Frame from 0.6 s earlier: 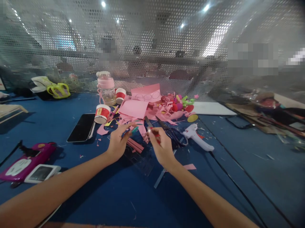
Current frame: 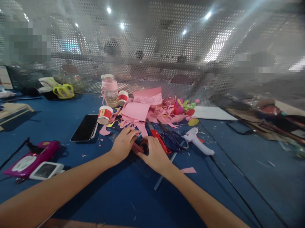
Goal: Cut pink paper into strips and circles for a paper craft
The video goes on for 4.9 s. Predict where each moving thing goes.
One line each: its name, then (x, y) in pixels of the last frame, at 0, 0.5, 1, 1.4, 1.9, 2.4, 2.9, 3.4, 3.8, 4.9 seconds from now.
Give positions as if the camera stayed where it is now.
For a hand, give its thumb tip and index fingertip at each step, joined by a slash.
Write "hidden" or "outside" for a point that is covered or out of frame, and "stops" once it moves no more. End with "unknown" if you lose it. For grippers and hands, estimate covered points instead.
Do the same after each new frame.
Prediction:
small pink paper piece with lines: (138, 148) (138, 146) (145, 133) (141, 133) (140, 136) (134, 130) (140, 139) (142, 136) (139, 135) (140, 131)
left hand: (136, 136)/(140, 133) (133, 133)/(135, 131) (130, 134)/(133, 124) (144, 140)/(138, 121) (137, 132)/(137, 128) (139, 132)/(134, 123) (139, 132)/(136, 123) (138, 132)/(136, 123) (141, 137)/(138, 130) (143, 139)/(138, 124)
right hand: (139, 151)/(142, 141) (142, 145)/(143, 143) (153, 133)/(154, 134) (149, 137)/(149, 135) (149, 136)/(149, 137) (144, 140)/(143, 144) (141, 140)/(140, 147) (143, 138)/(147, 147) (140, 142)/(146, 145) (172, 140)/(174, 134)

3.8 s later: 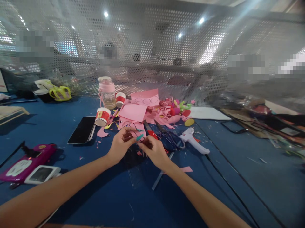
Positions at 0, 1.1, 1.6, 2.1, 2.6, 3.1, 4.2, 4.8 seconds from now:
small pink paper piece with lines: (136, 136) (136, 132) (132, 114) (140, 109) (143, 112) (143, 115) stops
blue-handled scissors: (168, 137) (165, 134) (168, 123) (166, 138) (162, 145) (161, 145) (162, 145) (163, 146)
left hand: (138, 137)/(135, 130) (140, 139)/(135, 125) (137, 121)/(132, 104) (143, 119)/(139, 98) (146, 124)/(143, 101) (144, 124)/(144, 104) (147, 123)/(144, 103) (147, 124)/(144, 103)
right hand: (137, 142)/(143, 146) (168, 140)/(170, 134) (163, 129)/(164, 131) (162, 145)/(159, 144) (158, 147)/(154, 156) (154, 147)/(153, 154) (155, 147)/(150, 150) (155, 147)/(154, 155)

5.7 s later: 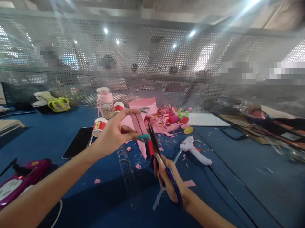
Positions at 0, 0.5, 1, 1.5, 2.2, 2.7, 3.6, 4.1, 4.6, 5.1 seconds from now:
left hand: (142, 135)/(140, 111) (134, 119)/(140, 110) (131, 116)/(140, 112) (132, 117)/(141, 114) (136, 123)/(141, 108) (136, 123)/(141, 109) (135, 118)/(132, 114) (128, 112)/(128, 108) (130, 115)/(129, 110) (134, 121)/(131, 110)
right hand: (158, 161)/(153, 168) (155, 164)/(154, 173) (154, 164)/(153, 174) (154, 163)/(152, 173) (152, 164)/(154, 173) (153, 163)/(153, 174) (158, 168)/(149, 177) (159, 167)/(151, 174) (160, 164)/(151, 173) (159, 165)/(151, 173)

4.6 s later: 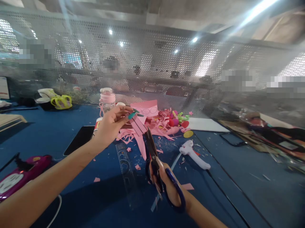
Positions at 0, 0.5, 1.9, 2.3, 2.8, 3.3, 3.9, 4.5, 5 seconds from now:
small pink paper piece with lines: (139, 125) (137, 124) (140, 131) stops
left hand: (134, 116)/(133, 111) (137, 123)/(134, 112) (139, 123)/(142, 119) (138, 124)/(142, 120) (138, 120)/(144, 121) (140, 139)/(143, 123) (139, 136)/(142, 125) (141, 137)/(141, 125) (141, 139)/(142, 126)
right hand: (160, 165)/(151, 174) (159, 166)/(151, 174) (154, 167)/(148, 173) (154, 166)/(148, 173) (153, 167)/(148, 171) (155, 168)/(150, 173) stops

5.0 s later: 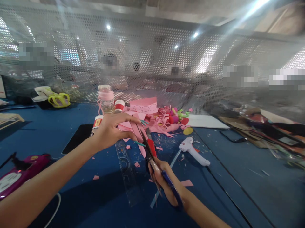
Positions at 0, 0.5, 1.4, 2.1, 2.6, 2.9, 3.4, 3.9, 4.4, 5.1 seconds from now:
small pink paper piece with lines: (138, 130) (138, 130) (138, 130) (138, 131) (138, 131) (138, 131) (138, 131) (139, 132) (136, 123) (139, 138)
blue-handled scissors: (153, 162) (153, 162) (154, 162) (154, 162) (154, 162) (154, 162) (154, 163) (155, 163) (167, 161) (169, 142)
left hand: (140, 137)/(140, 123) (140, 137)/(140, 123) (140, 137)/(141, 122) (140, 137)/(140, 123) (140, 135)/(141, 122) (140, 135)/(140, 122) (140, 136)/(141, 123) (141, 138)/(141, 124) (138, 130)/(137, 116) (133, 144)/(139, 130)
right hand: (154, 167)/(148, 173) (155, 168)/(146, 169) (154, 166)/(146, 172) (150, 165)/(148, 173) (152, 167)/(145, 172) (152, 169)/(144, 163) (152, 169)/(146, 170) (148, 168)/(147, 175) (161, 160)/(157, 170) (153, 141)/(160, 144)

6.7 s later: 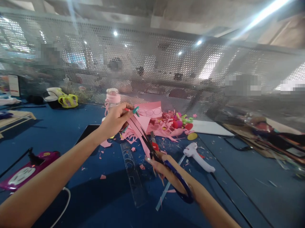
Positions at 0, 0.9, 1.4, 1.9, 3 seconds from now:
small pink paper piece with lines: (137, 127) (139, 132) stops
left hand: (134, 112)/(134, 112) (140, 119)/(139, 120) stops

